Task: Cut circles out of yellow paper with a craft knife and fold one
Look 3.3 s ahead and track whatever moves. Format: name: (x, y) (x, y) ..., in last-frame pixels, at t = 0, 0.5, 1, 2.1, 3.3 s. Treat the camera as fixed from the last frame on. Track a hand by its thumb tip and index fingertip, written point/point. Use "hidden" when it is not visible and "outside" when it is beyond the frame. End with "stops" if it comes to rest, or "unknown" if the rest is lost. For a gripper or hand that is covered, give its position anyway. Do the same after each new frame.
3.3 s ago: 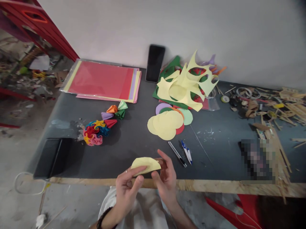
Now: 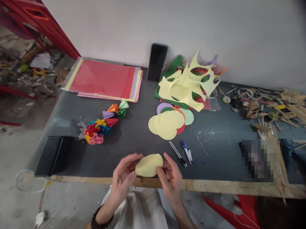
yellow paper circle: (149, 165) (146, 167) (145, 167) (146, 176) (146, 165)
left hand: (135, 169)/(136, 157) (142, 165)/(140, 155) (143, 166)/(141, 154) (147, 171)/(148, 173) (138, 166)/(142, 163)
right hand: (158, 169)/(163, 154) (157, 174)/(155, 167) (157, 170)/(154, 168) (154, 174)/(151, 177) (159, 162)/(156, 157)

